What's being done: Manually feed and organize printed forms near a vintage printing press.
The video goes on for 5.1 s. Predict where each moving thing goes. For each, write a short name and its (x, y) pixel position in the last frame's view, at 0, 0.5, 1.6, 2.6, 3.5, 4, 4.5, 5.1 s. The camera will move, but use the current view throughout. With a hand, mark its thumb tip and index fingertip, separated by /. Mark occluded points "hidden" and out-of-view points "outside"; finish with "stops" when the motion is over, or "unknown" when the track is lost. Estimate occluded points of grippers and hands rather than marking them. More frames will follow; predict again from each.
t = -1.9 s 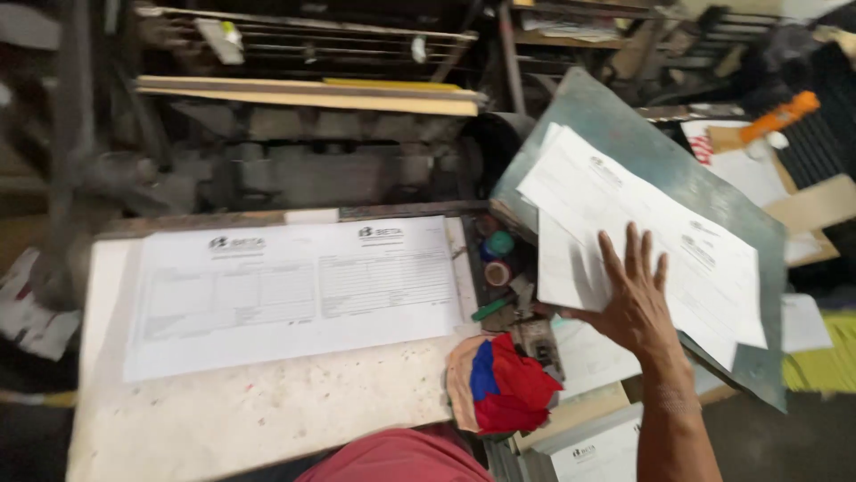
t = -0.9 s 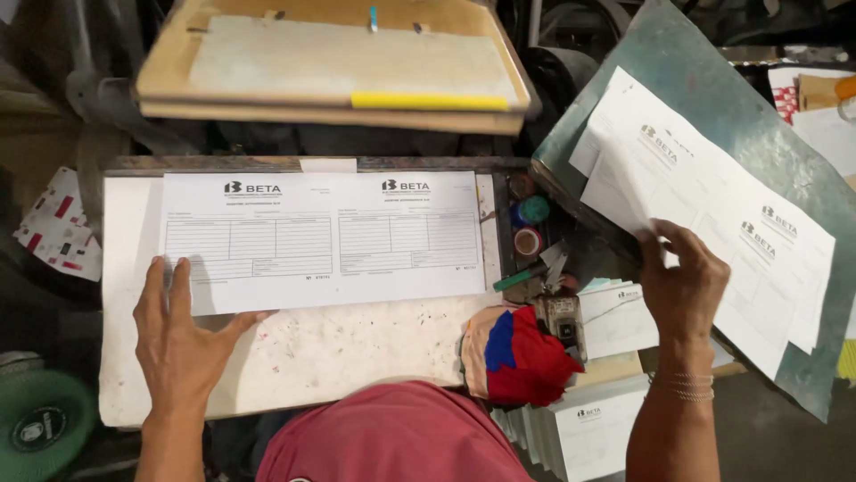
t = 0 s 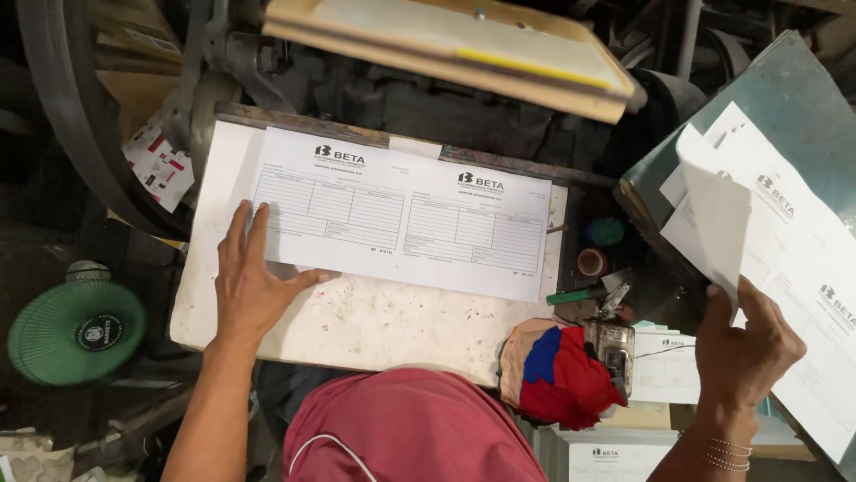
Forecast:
white BETA form sheet: (762, 274) (732, 273) (732, 216) (660, 209) (496, 78) (432, 19) stops
white BETA form sheet: hidden hidden hidden (782, 228) (782, 228) (782, 228) (770, 263) (586, 174)
left hand: (324, 278)/(259, 206) (484, 218)/(476, 151) (297, 266)/(240, 189) (552, 152)/(573, 168) unknown
right hand: (725, 281)/(728, 278) (678, 283)/(672, 275) (772, 343)/(769, 337) (740, 352)/(734, 329) (620, 158)/(613, 152) (529, 149)/(539, 84) (684, 273)/(700, 246) (668, 287)/(654, 265)

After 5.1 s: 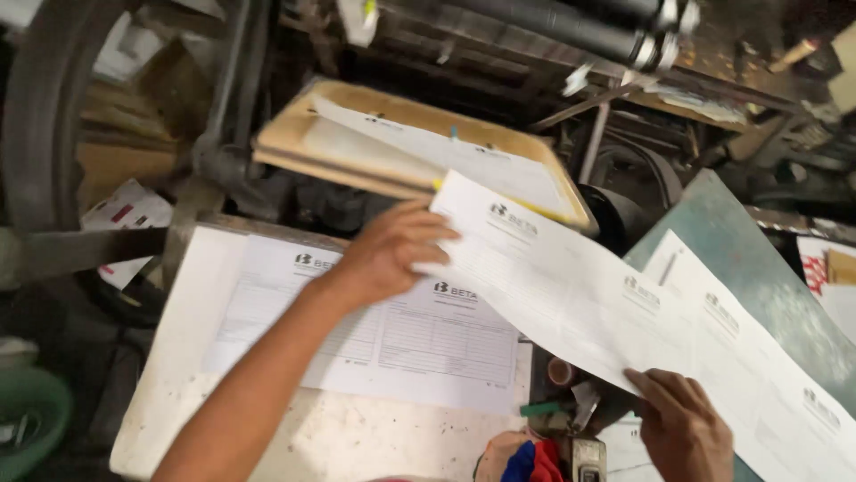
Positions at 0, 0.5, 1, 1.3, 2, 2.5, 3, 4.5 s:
white BETA form sheet: (435, 154) (387, 254) (336, 339) (310, 367) (310, 367) (310, 367) hidden hidden
white BETA form sheet: (568, 295) (454, 207) (424, 161) (424, 161) (424, 161) (392, 261) (364, 335) (365, 352)
white BETA form sheet: hidden (721, 349) (721, 349) (713, 366) (643, 366) (467, 209) (432, 158) (398, 279)
white BETA form sheet: hidden hidden hidden hidden hidden hidden (719, 405) (453, 214)
left hand: (419, 261)/(449, 267) (267, 256)/(293, 228) (268, 384)/(235, 321) (283, 375)/(239, 310) (511, 344)/(507, 343) (264, 272)/(293, 242) (264, 397)/(230, 330) (259, 272)/(284, 248)
right hand: (643, 398)/(629, 376) (566, 260)/(555, 251) (522, 274)/(525, 235) (613, 385)/(680, 358) (656, 441)/(651, 416) (572, 261)/(561, 254) (504, 276)/(509, 240) (551, 264)/(543, 256)

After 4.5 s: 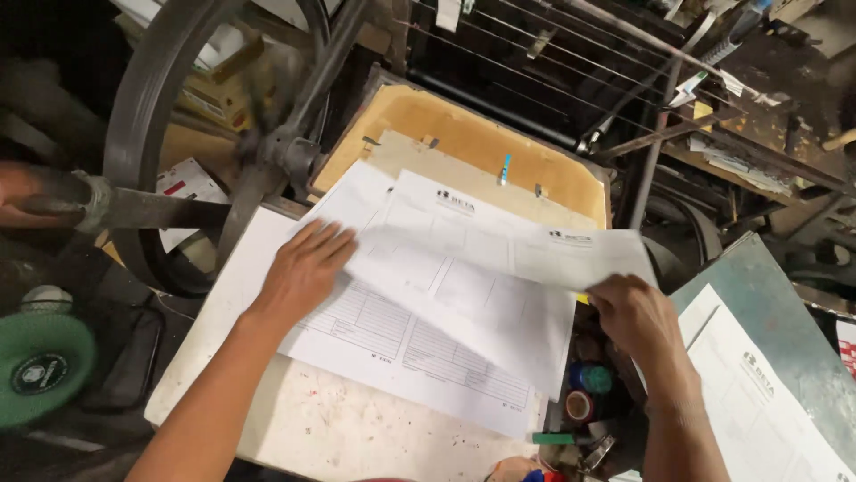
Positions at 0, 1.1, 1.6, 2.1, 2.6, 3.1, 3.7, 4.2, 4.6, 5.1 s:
white BETA form sheet: (448, 288) (416, 339) (416, 339) (416, 339) hidden hidden hidden hidden hidden hidden
white BETA form sheet: (515, 234) hidden (501, 188) (427, 293) (423, 320) (424, 322) (424, 322) hidden hidden hidden
white BETA form sheet: (769, 408) (790, 466) (604, 347) (484, 214) hidden hidden (485, 203) (412, 319) (405, 328) (406, 317)
white BETA form sheet: hidden hidden hidden (801, 435) (801, 435) outside (628, 338) (477, 195) (486, 192) (497, 189)
white BETA form sheet: hidden hidden hidden hidden hidden hidden hidden (747, 425) (747, 425) outside
left hand: (325, 259)/(351, 241) (428, 324)/(428, 275) (458, 255)/(467, 220) (307, 288)/(334, 266) (321, 364)/(307, 296) (383, 327)/(367, 265) (450, 248)/(461, 212) (275, 329)/(302, 311) (307, 370)/(283, 305) (423, 347)/(416, 281)
right hand: (600, 297)/(593, 288) (691, 442)/(709, 424) (684, 470)/(670, 456) (574, 264)/(572, 259) (704, 297)/(730, 279) (650, 432)/(688, 405) (686, 460)/(670, 441) (570, 254)/(570, 248) (587, 328)/(601, 293) (658, 475)/(718, 446)

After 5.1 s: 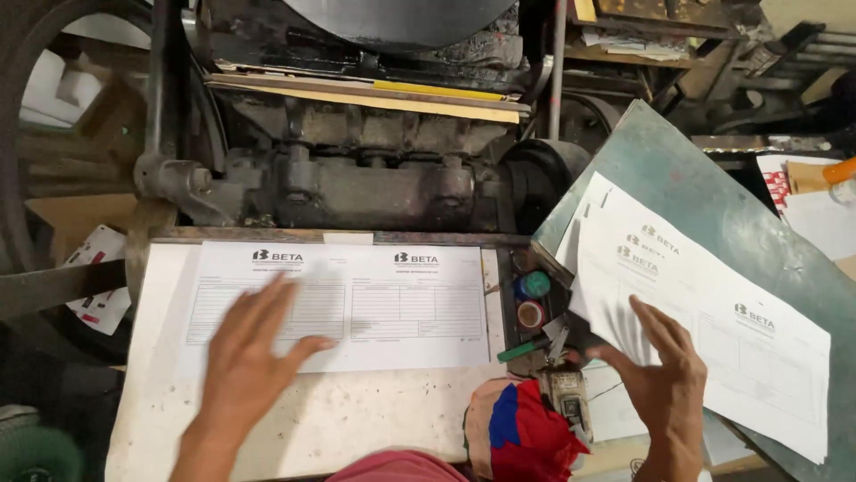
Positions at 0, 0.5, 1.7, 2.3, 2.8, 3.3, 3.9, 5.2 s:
white BETA form sheet: (326, 156) (338, 148) (327, 310) (320, 327) (320, 327) hidden hidden hidden
white BETA form sheet: (695, 328) (563, 275) hidden hidden (307, 223) (306, 324) (322, 316) hidden
white BETA form sheet: hidden hidden (657, 310) (572, 291) (405, 189) (345, 178) hidden (303, 324)
white BETA form sheet: hidden hidden hidden (655, 284) (655, 284) (655, 284) (667, 285) (315, 180)
left hand: (328, 343)/(292, 285) (404, 259)/(392, 258) (238, 389)/(195, 344) (450, 289)/(452, 287) (249, 257)/(260, 230) (232, 411)/(182, 349) (241, 389)/(177, 337) (169, 407)/(183, 370)
right hand: (593, 352)/(632, 303) (644, 361)/(626, 341) (558, 323)/(575, 277) (588, 348)/(571, 325) (525, 230)/(510, 222) (440, 209)/(422, 175) (609, 303)/(629, 277) (443, 188)/(441, 178)

